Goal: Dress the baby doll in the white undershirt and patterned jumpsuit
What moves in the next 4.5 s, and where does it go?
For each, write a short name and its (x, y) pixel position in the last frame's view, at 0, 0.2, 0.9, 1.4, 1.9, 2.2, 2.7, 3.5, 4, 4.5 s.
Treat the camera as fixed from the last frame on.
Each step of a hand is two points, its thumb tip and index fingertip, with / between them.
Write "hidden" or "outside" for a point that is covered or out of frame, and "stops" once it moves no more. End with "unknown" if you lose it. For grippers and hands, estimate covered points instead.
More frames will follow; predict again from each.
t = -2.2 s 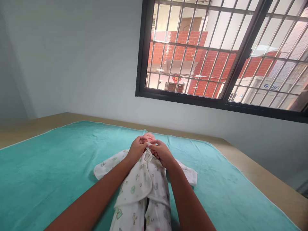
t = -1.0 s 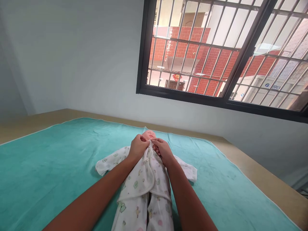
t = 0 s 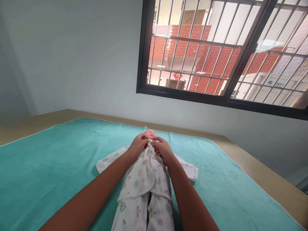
left hand: (151, 140)/(148, 140) (150, 140)/(149, 140) (148, 154)/(151, 148) (145, 151)/(146, 151) (146, 152)/(148, 154) (147, 153)/(148, 155) (148, 154)/(148, 157) (146, 153)/(147, 153) (143, 159)/(144, 165) (144, 167)/(146, 168)
right hand: (152, 142)/(152, 140) (153, 141)/(153, 141) (152, 154)/(151, 155) (153, 153)/(149, 153) (151, 154)/(150, 151) (150, 156)/(149, 152) (148, 158)/(148, 153) (152, 154)/(150, 153) (150, 168)/(151, 157) (148, 175)/(145, 167)

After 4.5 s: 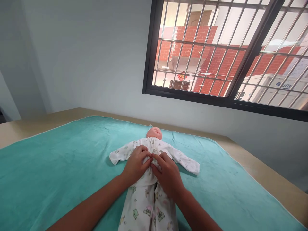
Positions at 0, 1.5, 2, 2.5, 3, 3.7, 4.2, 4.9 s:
left hand: (151, 157)/(153, 158) (151, 158)/(152, 157) (151, 159)/(153, 158) (153, 192)/(150, 183) (151, 187)/(150, 186) (149, 187)/(145, 193) (153, 162)/(156, 161) (153, 161)/(154, 164)
right hand: (154, 164)/(152, 157) (163, 178)/(163, 185) (164, 169)/(172, 177) (160, 170)/(158, 172) (160, 168)/(155, 164) (159, 167)/(160, 169) (159, 166)/(159, 168) (160, 161)/(161, 168)

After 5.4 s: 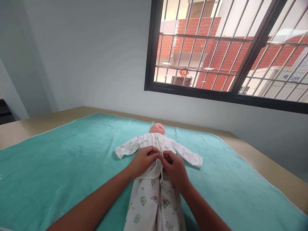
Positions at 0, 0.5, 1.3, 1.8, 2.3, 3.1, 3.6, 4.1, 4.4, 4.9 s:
left hand: (160, 153)/(162, 155) (159, 154)/(160, 154) (159, 156)/(161, 150) (158, 157)/(160, 152) (158, 156)/(160, 151) (158, 156)/(159, 154) (153, 152)/(156, 151) (124, 140)/(120, 146) (121, 141)/(117, 144) (118, 137)/(115, 136)
right hand: (162, 157)/(162, 159) (162, 157)/(160, 154) (161, 163)/(157, 155) (163, 158)/(159, 155) (163, 155)/(160, 158) (162, 156)/(159, 158) (164, 158)/(160, 156) (197, 153)/(199, 155) (197, 154)/(198, 158) (201, 154)/(202, 151)

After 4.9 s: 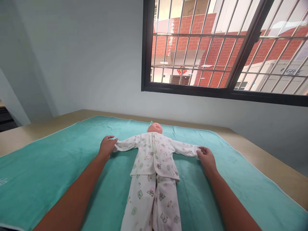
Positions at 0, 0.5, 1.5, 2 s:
left hand: (117, 138)/(114, 137) (112, 143)/(111, 140) (131, 140)/(131, 136) (149, 165)/(152, 151)
right hand: (197, 150)/(199, 148) (198, 154)/(200, 148) (181, 149)/(181, 146) (158, 170)/(159, 151)

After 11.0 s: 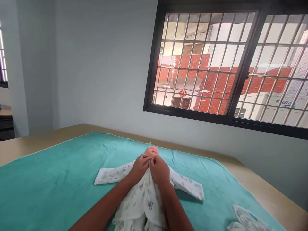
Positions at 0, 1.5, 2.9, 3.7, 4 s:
left hand: (150, 161)/(155, 160) (147, 178)/(153, 170) (152, 189)/(152, 188) (151, 188)/(153, 189) (149, 187)/(151, 188)
right hand: (154, 160)/(154, 165) (154, 177)/(156, 182) (153, 193)/(155, 199) (158, 188)/(156, 194) (161, 186)/(161, 192)

